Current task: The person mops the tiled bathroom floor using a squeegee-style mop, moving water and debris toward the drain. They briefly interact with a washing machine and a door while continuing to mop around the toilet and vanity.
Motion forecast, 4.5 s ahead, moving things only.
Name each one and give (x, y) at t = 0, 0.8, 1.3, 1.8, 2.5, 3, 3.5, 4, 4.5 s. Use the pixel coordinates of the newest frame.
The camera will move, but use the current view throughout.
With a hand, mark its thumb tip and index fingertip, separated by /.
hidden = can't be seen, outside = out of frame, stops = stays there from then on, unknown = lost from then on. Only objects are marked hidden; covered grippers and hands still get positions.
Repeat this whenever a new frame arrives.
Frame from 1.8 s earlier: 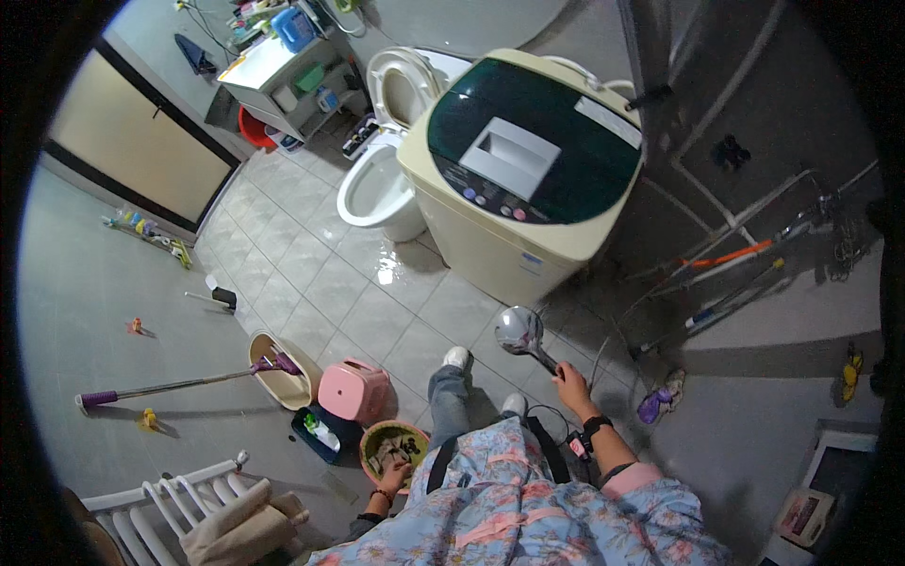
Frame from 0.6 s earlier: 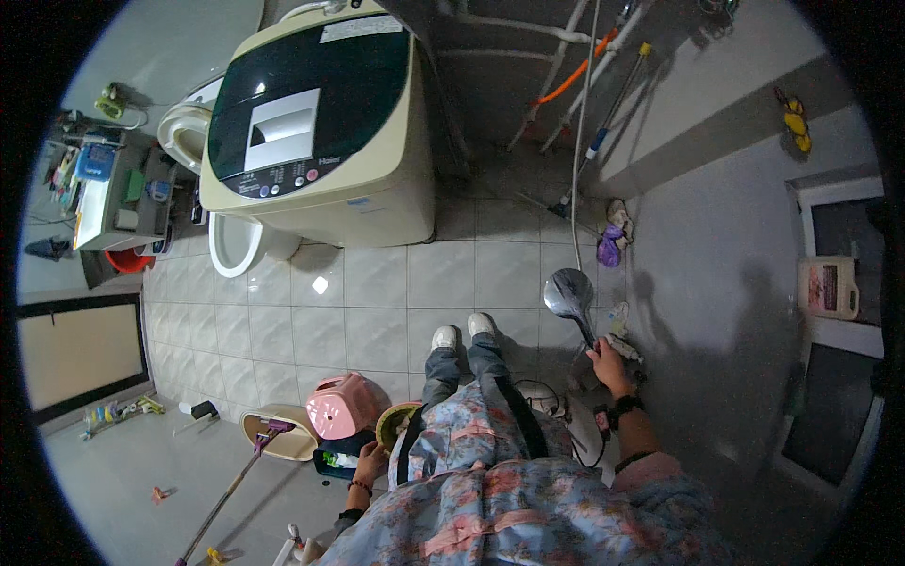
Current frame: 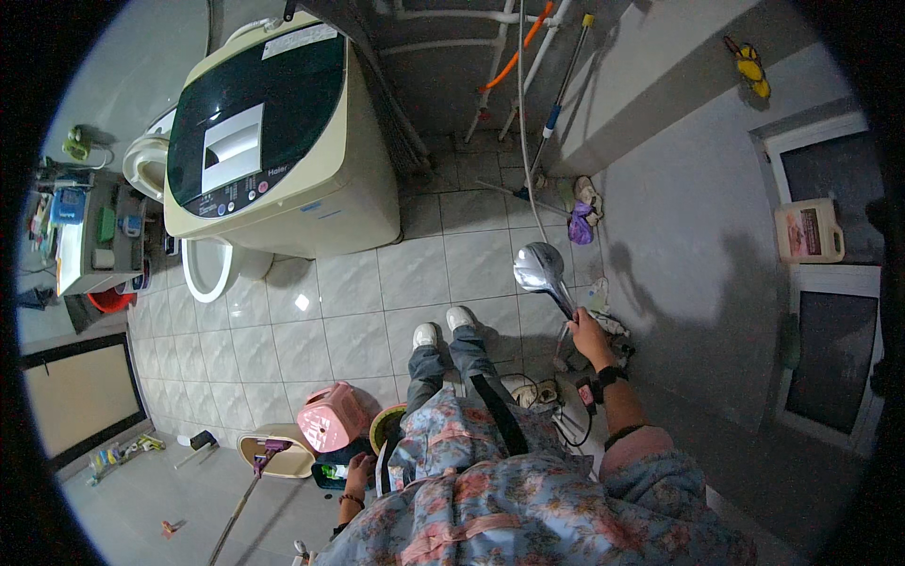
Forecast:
chrome handheld shower head: (543, 275) (476, 293) (542, 276) (563, 276) (563, 288) (490, 249) (397, 304) (358, 358) (404, 387)
left hand: (368, 457)/(364, 452) (380, 463)/(376, 457) (387, 467)/(381, 462) (388, 468)/(380, 463) (383, 464)/(378, 460) (416, 475)/(411, 474) (462, 482)/(458, 481) (505, 452)/(503, 451) (572, 427)/(571, 427)
right hand: (572, 324)/(578, 319) (529, 315)/(531, 306) (573, 318)/(579, 313) (586, 321)/(594, 318) (591, 331)/(597, 329) (537, 283)/(543, 275) (453, 298)/(450, 288) (403, 328)/(396, 320) (432, 345)/(421, 340)

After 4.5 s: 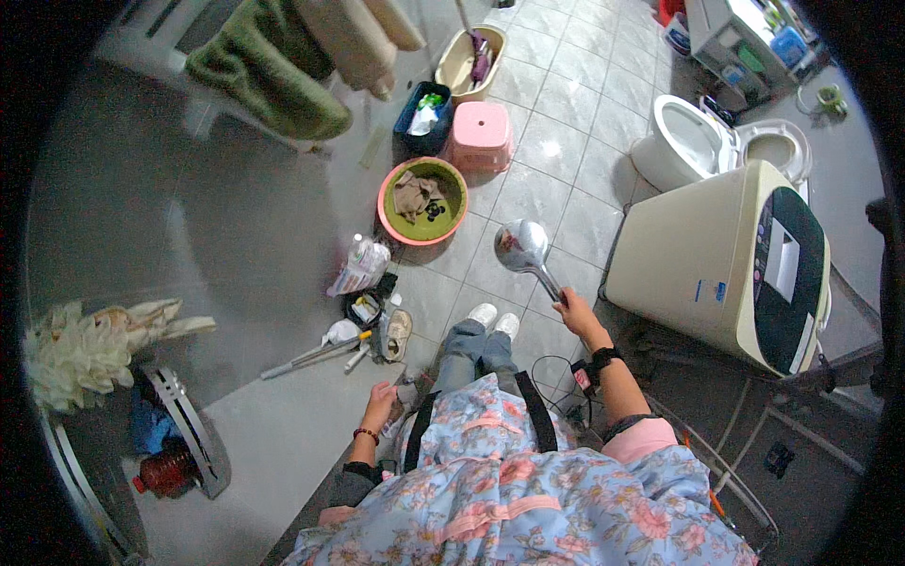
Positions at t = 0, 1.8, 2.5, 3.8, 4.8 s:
chrome handheld shower head: (526, 253) (626, 338) (689, 397) (742, 426) (757, 409)
left hand: (394, 389)/(387, 384) (608, 388)/(595, 384) (670, 423)/(660, 419) (728, 468)/(722, 454) (736, 441)/(733, 436)
right hand: (554, 305)/(562, 297) (604, 388)/(611, 388) (722, 512)/(730, 530) (704, 453)/(706, 455) (706, 461)/(716, 463)

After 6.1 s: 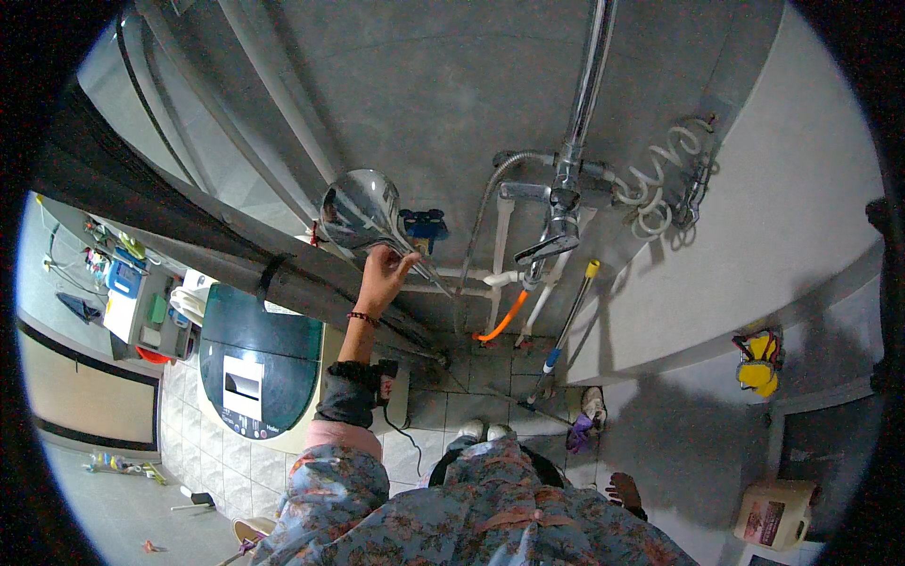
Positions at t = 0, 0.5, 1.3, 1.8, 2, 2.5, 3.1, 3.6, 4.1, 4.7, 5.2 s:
chrome handheld shower head: (369, 219) (382, 203) (392, 227) (399, 226) (401, 188) (403, 178) (403, 191) stops
floor squeegee with blue and yellow handle: (560, 342) (560, 342) (560, 342) (560, 342) (560, 342) (560, 342) (560, 342) (560, 342) (559, 347) (544, 384) (519, 446)
left hand: (415, 255)/(396, 264) (405, 249)/(393, 249) (403, 254)/(398, 253) (408, 254)/(380, 222) (413, 235)/(408, 223) (411, 235)/(400, 219) (414, 283)/(400, 266) (404, 411)/(400, 398) (386, 537)/(381, 534) outside outside
right hand: (606, 474)/(605, 474) (604, 474)/(602, 473) (602, 470)/(600, 469) (603, 467)/(601, 467) (603, 466)/(602, 465) (603, 466)/(602, 465) (602, 451)/(601, 443) (598, 394)/(603, 383) (573, 304)/(588, 300) (560, 367)/(560, 367) (523, 449)/(529, 456)

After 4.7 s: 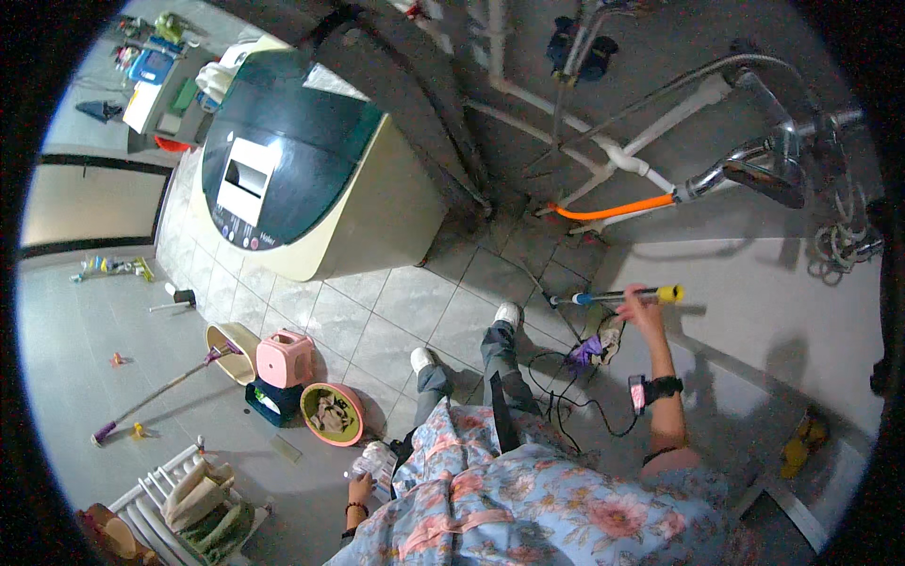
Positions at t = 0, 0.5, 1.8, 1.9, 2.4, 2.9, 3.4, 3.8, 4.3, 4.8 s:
floor squeegee with blue and yellow handle: (595, 297) (518, 366) (299, 332) (290, 333) (249, 322) (220, 305) (197, 290) (189, 262) (199, 245) (197, 248)
left hand: (368, 473)/(372, 474) (353, 460)/(358, 461) (329, 446)/(338, 446) (328, 446)/(337, 447) (304, 430)/(312, 433) (287, 412)/(294, 413) (289, 407)/(295, 404) (256, 388)/(263, 389) (248, 382)/(254, 384) (227, 370)/(233, 371)
right hand: (628, 293)/(626, 292) (548, 359)/(550, 371) (327, 333)/(331, 337) (319, 333)/(323, 337) (270, 321)/(274, 324) (236, 306)/(239, 308) (209, 287)/(211, 288) (200, 262)/(203, 260) (212, 249)/(214, 248) (215, 251)/(221, 244)

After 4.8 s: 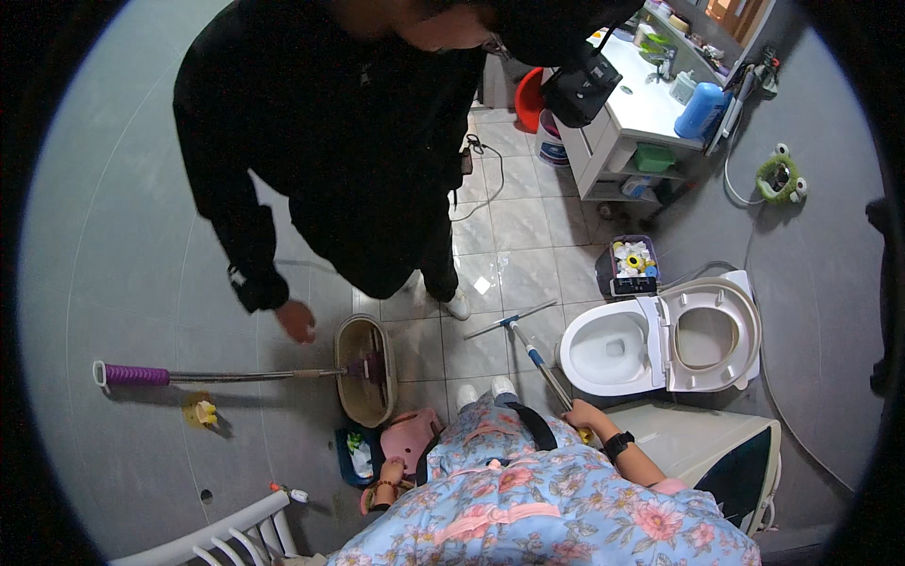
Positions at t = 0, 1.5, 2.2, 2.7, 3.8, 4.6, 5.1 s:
floor squeegee with blue and yellow handle: (542, 366) (565, 248) (566, 237) (524, 236) (486, 217) (589, 232) (566, 245)
left hand: (402, 459)/(404, 462) (406, 419)/(409, 424) (408, 402)/(410, 405) (414, 394)/(417, 403) (439, 441)/(442, 445) (413, 418)/(414, 422) (409, 387)/(410, 391)
right hand: (563, 416)/(572, 415) (565, 287)/(563, 286) (567, 270)/(570, 279) (542, 268)/(546, 273) (529, 216)/(519, 214) (642, 252)/(635, 250) (593, 284)/(591, 278)

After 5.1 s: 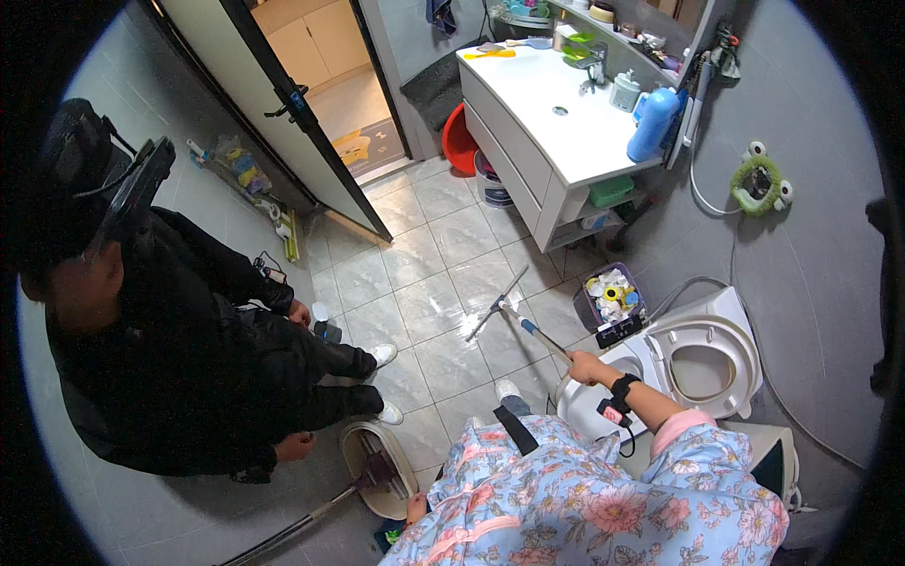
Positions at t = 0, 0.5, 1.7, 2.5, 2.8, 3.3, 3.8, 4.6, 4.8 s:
floor squeegee with blue and yellow handle: (537, 334) (546, 379) (550, 283) (514, 309) (445, 330) (442, 313) (502, 261) (494, 255) (488, 253)
left hand: (425, 491)/(427, 493) (425, 495)/(428, 498) (420, 497)/(423, 501) (378, 462)/(383, 468) (339, 451)/(345, 458) (345, 463)/(352, 467) (336, 431)/(338, 433) (322, 398)/(324, 402) (320, 406)/(323, 410)
right hand: (575, 371)/(571, 359) (566, 423)/(568, 420) (548, 307)/(549, 312) (528, 347)/(531, 356) (458, 375)/(460, 382) (447, 352)/(449, 354) (501, 299)/(504, 301) (496, 286)/(501, 289) (492, 285)/(492, 290)

